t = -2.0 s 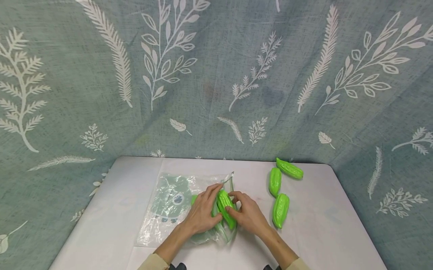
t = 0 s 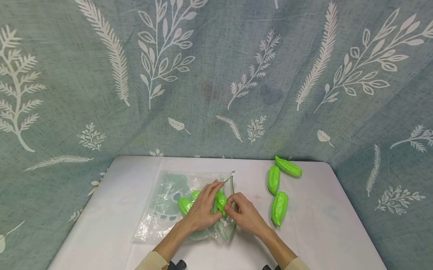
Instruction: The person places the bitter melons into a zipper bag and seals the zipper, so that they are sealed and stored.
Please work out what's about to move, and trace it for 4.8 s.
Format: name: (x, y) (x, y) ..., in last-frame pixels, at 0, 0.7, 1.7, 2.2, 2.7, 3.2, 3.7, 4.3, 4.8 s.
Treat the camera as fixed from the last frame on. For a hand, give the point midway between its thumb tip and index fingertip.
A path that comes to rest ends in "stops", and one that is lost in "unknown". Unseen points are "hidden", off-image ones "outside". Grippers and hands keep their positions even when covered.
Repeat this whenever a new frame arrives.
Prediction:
right hand: (214, 206) (213, 209) (211, 207) (214, 202) (226, 193) (252, 186) (267, 189) (266, 197) (265, 198)

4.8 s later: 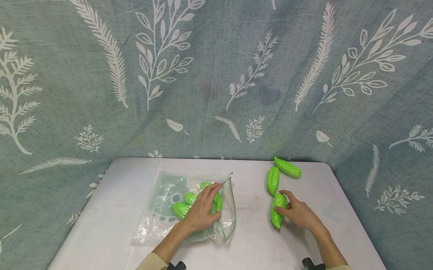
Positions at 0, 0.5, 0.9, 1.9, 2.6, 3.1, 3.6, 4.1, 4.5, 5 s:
green bitter melon: (278, 211) (279, 211) (278, 210) (276, 210) (273, 208) (266, 206) (260, 204) (251, 203) (245, 203) (239, 203)
right hand: (265, 199) (265, 199) (264, 198) (263, 199) (259, 196) (253, 194) (246, 192) (238, 192) (232, 191) (227, 191)

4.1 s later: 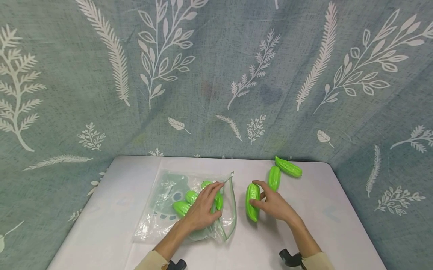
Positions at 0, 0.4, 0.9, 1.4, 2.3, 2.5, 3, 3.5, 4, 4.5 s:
green bitter melon: (215, 194) (215, 194) (215, 194) (215, 194) (215, 194) (215, 194) (213, 192) (211, 190) (206, 188) (203, 187)
green bitter melon: (252, 202) (246, 202) (240, 202) (234, 203) (228, 203) (228, 203) (229, 202) (228, 201) (224, 202) (221, 201)
right hand: (239, 191) (233, 190) (228, 190) (224, 194) (216, 195) (216, 195) (217, 194) (217, 194) (213, 197) (210, 200)

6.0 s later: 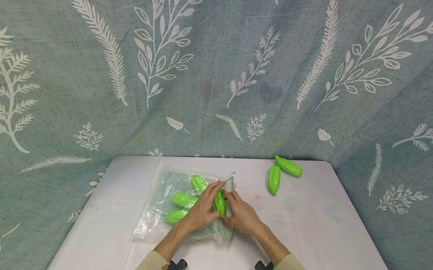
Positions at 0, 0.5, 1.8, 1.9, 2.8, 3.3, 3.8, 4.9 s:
green bitter melon: (220, 202) (221, 201) (218, 189) (218, 189) (215, 188) stops
right hand: (210, 203) (211, 201) (216, 192) (217, 191) (217, 191) (219, 191) (221, 190) (239, 181)

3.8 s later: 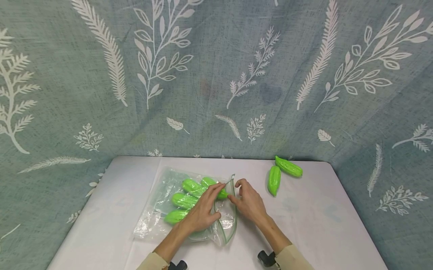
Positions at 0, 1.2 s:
right hand: (221, 191) (238, 182)

